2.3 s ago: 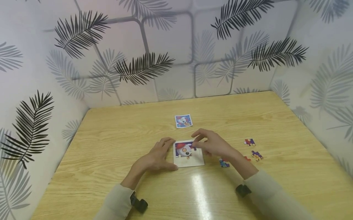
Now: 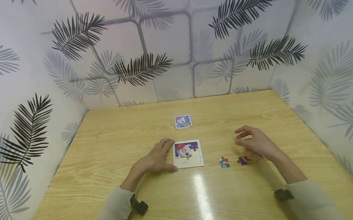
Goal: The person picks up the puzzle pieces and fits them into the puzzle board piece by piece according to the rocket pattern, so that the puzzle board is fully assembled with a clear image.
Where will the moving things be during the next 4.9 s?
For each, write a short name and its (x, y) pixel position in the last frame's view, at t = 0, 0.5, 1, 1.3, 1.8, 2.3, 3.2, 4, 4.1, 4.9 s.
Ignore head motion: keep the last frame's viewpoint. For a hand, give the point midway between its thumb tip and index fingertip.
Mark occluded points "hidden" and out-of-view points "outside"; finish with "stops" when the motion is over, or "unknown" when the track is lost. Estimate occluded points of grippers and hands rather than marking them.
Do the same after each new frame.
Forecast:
red, purple and white puzzle piece: (249, 142) (249, 142) (249, 142) (249, 142) (250, 142) (250, 142) (245, 139) (233, 136) (231, 135) (221, 138)
right hand: (231, 135) (242, 134) (246, 137) (246, 137) (245, 140) (245, 141) (238, 137) (229, 134) (228, 134) (219, 134)

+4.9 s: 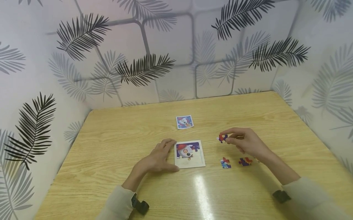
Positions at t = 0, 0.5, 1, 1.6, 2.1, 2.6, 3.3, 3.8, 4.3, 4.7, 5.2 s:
red, purple and white puzzle piece: (223, 138) (210, 141) (205, 144) (200, 148) (196, 150) stops
right hand: (221, 135) (210, 138) (205, 140) (200, 145) (197, 147) (195, 148) (197, 149) (194, 148) stops

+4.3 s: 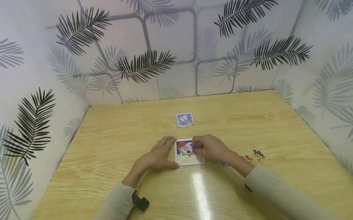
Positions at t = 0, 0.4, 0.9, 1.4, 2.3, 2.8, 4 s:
right hand: (194, 148) (194, 148) (194, 147) (201, 137) (207, 137) (211, 138) (220, 151)

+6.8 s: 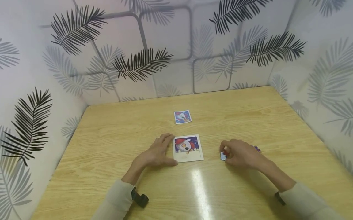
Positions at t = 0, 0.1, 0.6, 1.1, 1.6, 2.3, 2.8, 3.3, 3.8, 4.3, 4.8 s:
blue and red puzzle piece: (224, 154) (223, 154) (215, 148) (208, 146) (200, 148) (189, 150) (184, 153) (181, 155) stops
right hand: (222, 154) (221, 152) (212, 146) (206, 145) (200, 146) (190, 148) (185, 151) (182, 153) stops

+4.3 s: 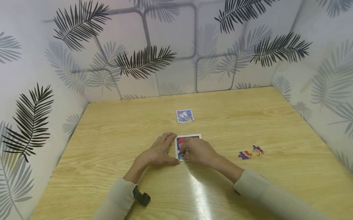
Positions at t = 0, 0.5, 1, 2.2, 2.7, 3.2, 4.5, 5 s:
right hand: (183, 154) (183, 153) (184, 152) (182, 148) (192, 140) (198, 138) (219, 139) (227, 142)

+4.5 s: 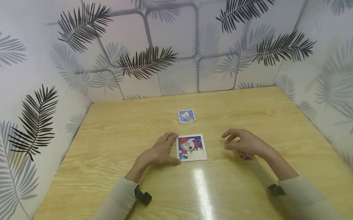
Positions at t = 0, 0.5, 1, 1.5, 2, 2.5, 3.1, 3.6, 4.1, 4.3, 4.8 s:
purple and orange puzzle piece: (246, 156) (246, 156) (246, 156) (246, 156) (248, 155) (248, 156) (244, 156) (243, 156) (233, 157) (227, 154) (217, 152)
right hand: (220, 139) (228, 142) (233, 145) (241, 149) (242, 151) (242, 153) (239, 153) (237, 152) (230, 150) (226, 149) (218, 147)

